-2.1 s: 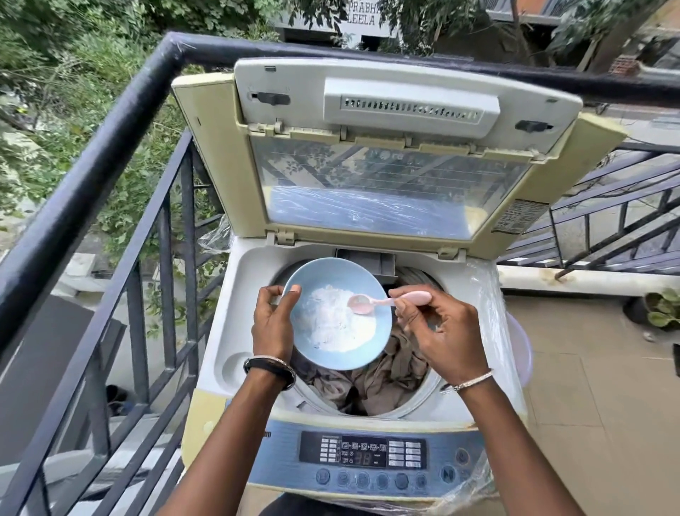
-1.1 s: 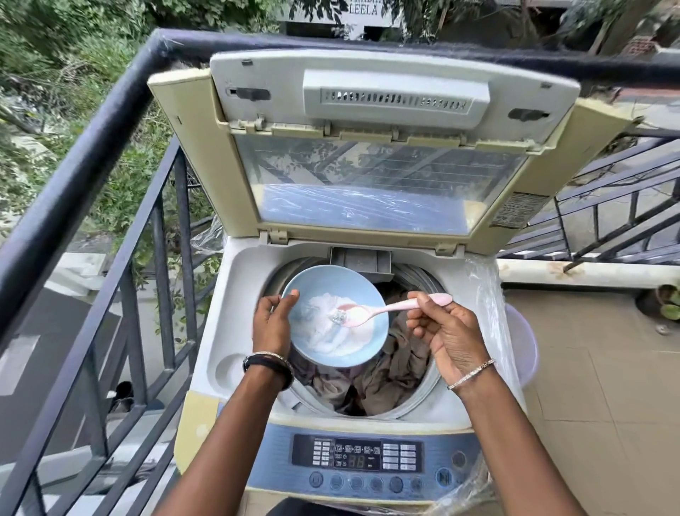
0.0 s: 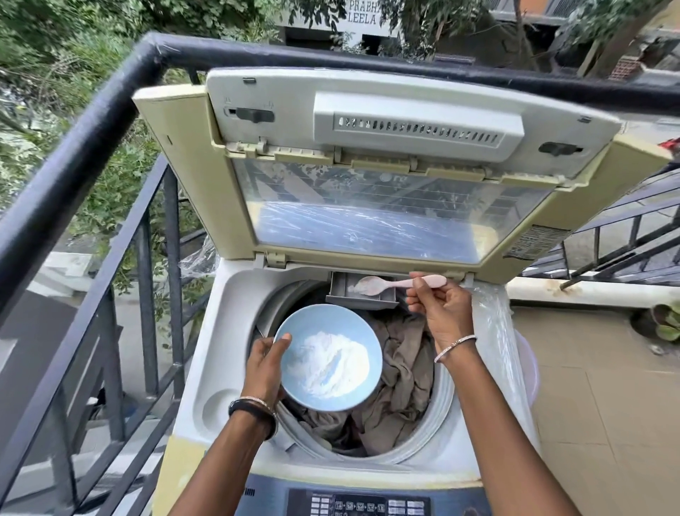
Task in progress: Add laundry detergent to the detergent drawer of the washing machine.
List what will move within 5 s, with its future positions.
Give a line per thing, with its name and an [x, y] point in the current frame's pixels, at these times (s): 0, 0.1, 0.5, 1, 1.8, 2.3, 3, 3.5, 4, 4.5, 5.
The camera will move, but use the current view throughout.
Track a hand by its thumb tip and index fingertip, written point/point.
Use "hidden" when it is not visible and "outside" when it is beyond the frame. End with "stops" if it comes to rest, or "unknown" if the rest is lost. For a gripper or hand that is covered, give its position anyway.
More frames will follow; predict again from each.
light blue bowl of detergent powder: [328, 357] [328, 357] [326, 356] [327, 359] [340, 365] [335, 364] [332, 359] [333, 360] [334, 370] [328, 378] [273, 366]
pink plastic spoon: [398, 284] [396, 285] [396, 289] [381, 341] [375, 363] [421, 298] [399, 292] [400, 321] [393, 357] [366, 370] [313, 350]
left hand: [289, 335]/[283, 348] [288, 335]/[283, 348] [287, 335]/[281, 347] [290, 328]/[282, 339] [306, 325]/[297, 340] [301, 335]/[293, 349] [298, 333]/[290, 345] [301, 329]/[292, 339] [304, 329]/[296, 337] [291, 339]/[288, 344] [228, 337]/[228, 340]
right hand: [417, 278]/[412, 276] [412, 285]/[408, 280] [409, 296]/[405, 286] [397, 335]/[391, 332] [401, 353]/[391, 350] [445, 295]/[441, 293] [412, 298]/[407, 288] [421, 316]/[414, 313] [412, 340]/[405, 341] [420, 339]/[394, 350] [381, 290]/[370, 308]

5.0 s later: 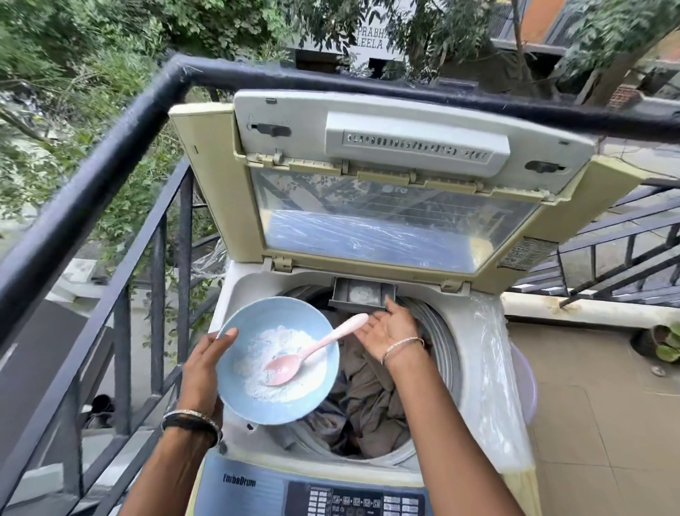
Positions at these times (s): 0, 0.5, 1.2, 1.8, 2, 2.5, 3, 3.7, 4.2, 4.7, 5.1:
light blue bowl of detergent powder: [277, 361] [272, 352] [274, 351] [362, 393] [439, 446] outside outside [527, 458] [510, 463] stops
pink plastic spoon: [316, 347] [309, 338] [311, 338] [394, 398] [469, 458] outside outside [542, 459] [523, 462] stops
grey detergent drawer: [363, 296] [357, 284] [357, 284] [361, 286] stops
left hand: [237, 331]/[237, 335] [233, 325]/[232, 337] [235, 323]/[232, 332] [324, 354]/[317, 362] [400, 398]/[389, 401] outside outside [513, 450]/[510, 441] [497, 459]/[494, 446] [505, 475]/[511, 471] outside
right hand: [381, 295]/[370, 313] [369, 279]/[374, 291] [369, 284]/[360, 279] [469, 364]/[420, 375] [524, 450]/[504, 445] outside outside [545, 464]/[545, 461] [528, 467]/[526, 463] [546, 501]/[540, 500] outside

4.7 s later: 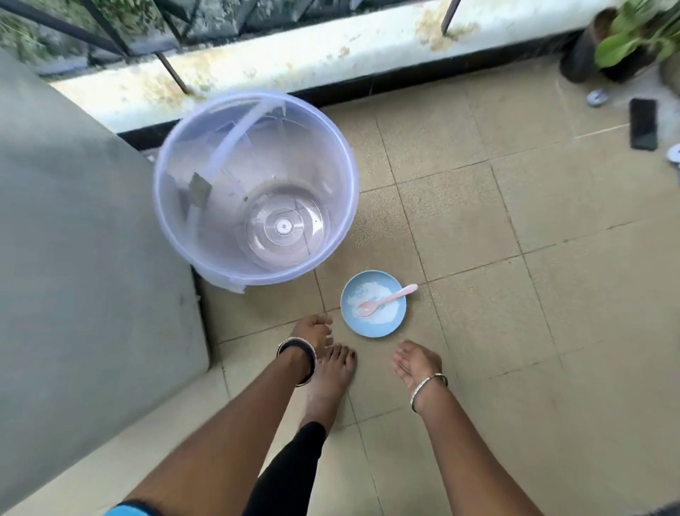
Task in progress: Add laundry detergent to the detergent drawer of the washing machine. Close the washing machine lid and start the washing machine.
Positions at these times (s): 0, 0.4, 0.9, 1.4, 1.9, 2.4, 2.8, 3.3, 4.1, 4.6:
left hand: [325, 336]/[334, 327] outside unknown
right hand: [398, 347]/[394, 346] outside unknown

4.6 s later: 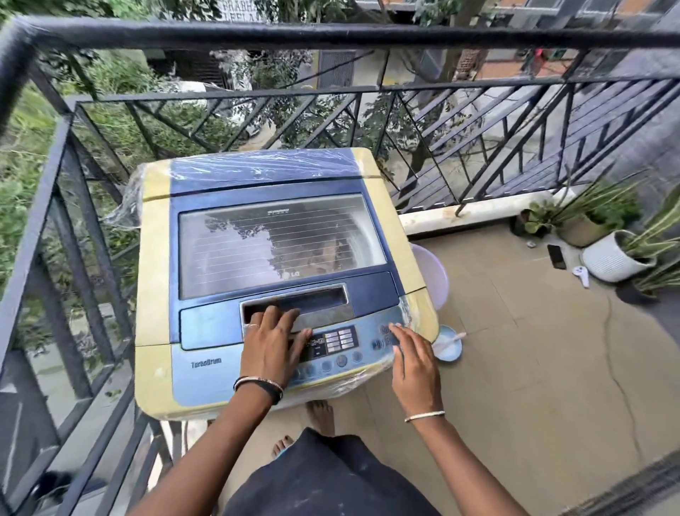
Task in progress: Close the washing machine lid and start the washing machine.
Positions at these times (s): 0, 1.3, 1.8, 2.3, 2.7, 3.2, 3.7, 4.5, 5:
left hand: [304, 328]/[293, 318] [291, 315]/[293, 317] [290, 314]/[294, 316] [290, 315]/[294, 315] [289, 314]/[293, 314] [284, 327]/[293, 320] [273, 316]/[297, 317] [260, 325]/[298, 321] [256, 316]/[291, 312]
right hand: [401, 347]/[393, 327] [399, 359]/[384, 343] [393, 347]/[378, 347] [396, 363]/[380, 345] [392, 364]/[377, 346] [338, 330]/[319, 319] [322, 326]/[304, 318] [328, 318]/[309, 317] [329, 319]/[309, 318]

